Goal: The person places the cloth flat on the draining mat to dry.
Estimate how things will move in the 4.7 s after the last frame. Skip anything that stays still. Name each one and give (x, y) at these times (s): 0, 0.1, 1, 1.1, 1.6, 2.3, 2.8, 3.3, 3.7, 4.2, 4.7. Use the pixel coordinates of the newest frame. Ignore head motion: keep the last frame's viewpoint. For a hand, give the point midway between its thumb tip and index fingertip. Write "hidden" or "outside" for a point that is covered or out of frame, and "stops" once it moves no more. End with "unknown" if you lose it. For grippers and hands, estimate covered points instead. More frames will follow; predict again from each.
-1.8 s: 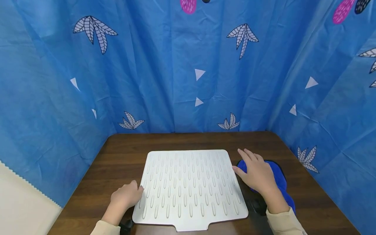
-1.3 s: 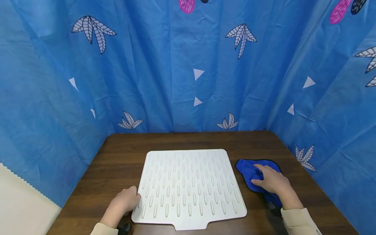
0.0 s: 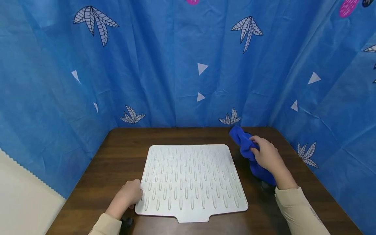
blue cloth with black trim: (251, 154) (242, 150) (192, 170) (192, 170) (192, 170) (192, 170) (196, 170) (198, 171) (199, 170) (200, 170) (200, 165)
left hand: (137, 193) (137, 194) (137, 190) (137, 190) (138, 183) (167, 167) (173, 167) (176, 169) (177, 168) (176, 167) (167, 152)
right hand: (251, 145) (241, 142) (197, 145) (201, 142) (210, 141) (201, 153) (197, 163) (198, 163) (205, 161) (205, 160) (208, 154)

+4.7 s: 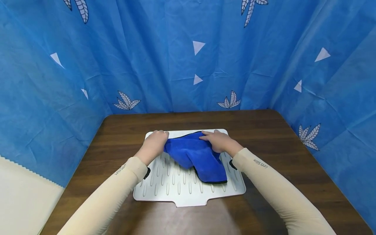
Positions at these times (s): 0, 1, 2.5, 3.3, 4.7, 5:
blue cloth with black trim: (197, 154) (196, 152) (201, 149) (189, 153) (188, 152) (188, 156)
left hand: (162, 142) (179, 165) (190, 157) (165, 165) (165, 167) (165, 175)
right hand: (206, 142) (208, 159) (205, 169) (201, 168) (207, 171) (210, 177)

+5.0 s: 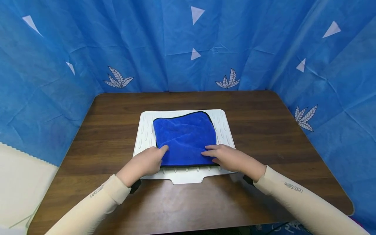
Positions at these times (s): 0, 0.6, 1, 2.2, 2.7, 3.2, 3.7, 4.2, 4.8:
left hand: (162, 157) (157, 132) (159, 131) (158, 121) (158, 119) (158, 115) (159, 130) (159, 157) (157, 158)
right hand: (207, 159) (204, 134) (200, 124) (207, 118) (206, 119) (208, 114) (205, 129) (210, 154) (212, 156)

